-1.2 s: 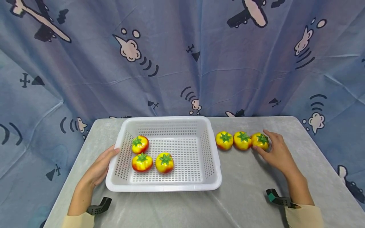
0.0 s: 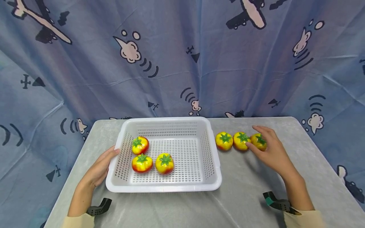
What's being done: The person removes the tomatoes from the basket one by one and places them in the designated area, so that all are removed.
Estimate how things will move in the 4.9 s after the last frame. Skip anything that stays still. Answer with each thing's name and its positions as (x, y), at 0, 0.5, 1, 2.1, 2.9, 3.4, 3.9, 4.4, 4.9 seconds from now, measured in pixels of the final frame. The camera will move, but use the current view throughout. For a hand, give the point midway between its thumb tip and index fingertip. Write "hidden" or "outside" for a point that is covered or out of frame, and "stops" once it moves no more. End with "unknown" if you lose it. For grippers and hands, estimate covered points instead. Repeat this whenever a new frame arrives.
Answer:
right hand: (255, 135) (244, 137) (230, 135) (201, 136) (181, 143) (170, 150) (167, 160) stops

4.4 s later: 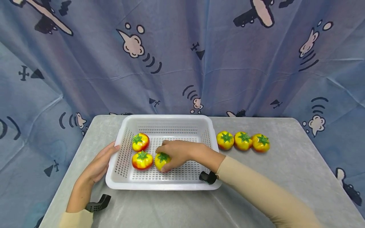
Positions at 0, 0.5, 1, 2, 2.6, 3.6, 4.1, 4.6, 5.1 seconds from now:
yellow-red tomato: (164, 162) (165, 161) (165, 160) (172, 153) (183, 148) (220, 145) (232, 147) (233, 152) (231, 155)
right hand: (165, 161) (166, 159) (166, 161) (175, 154) (185, 151) (223, 146) (234, 146) (235, 151) (235, 155)

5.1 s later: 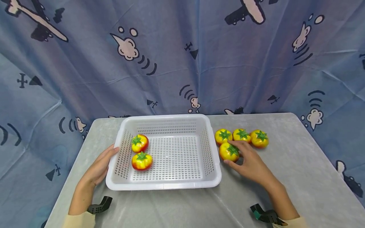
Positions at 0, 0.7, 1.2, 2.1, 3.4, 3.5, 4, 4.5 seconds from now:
right hand: (233, 152) (232, 154) (232, 155) (232, 155) (230, 147) (230, 146) (220, 141) (200, 139)

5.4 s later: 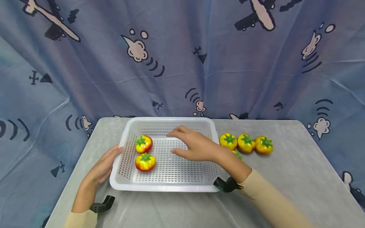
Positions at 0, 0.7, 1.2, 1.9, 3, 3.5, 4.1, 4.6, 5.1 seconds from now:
yellow-red tomato: (145, 162) (145, 162) (145, 162) (145, 163) (153, 160) (162, 157) (177, 146) (197, 142) (208, 141)
right hand: (175, 144) (159, 151) (151, 156) (148, 163) (155, 161) (164, 157) (179, 147) (199, 143) (211, 142)

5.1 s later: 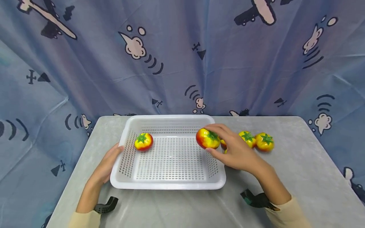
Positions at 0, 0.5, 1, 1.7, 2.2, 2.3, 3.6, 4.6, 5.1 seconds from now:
yellow-red tomato: (208, 139) (225, 141) (244, 147) (254, 152) (257, 155) (257, 157) (253, 159) stops
right hand: (211, 139) (226, 141) (245, 146) (257, 150) (259, 154) (258, 155) (254, 157) (250, 150) (236, 142)

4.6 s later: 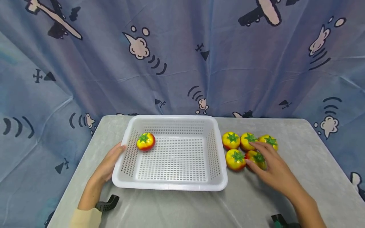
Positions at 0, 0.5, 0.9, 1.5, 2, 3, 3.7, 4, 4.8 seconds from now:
right hand: (252, 152) (238, 143) (223, 137) (202, 137) (185, 135) (157, 136) (149, 138) (146, 141) (149, 143)

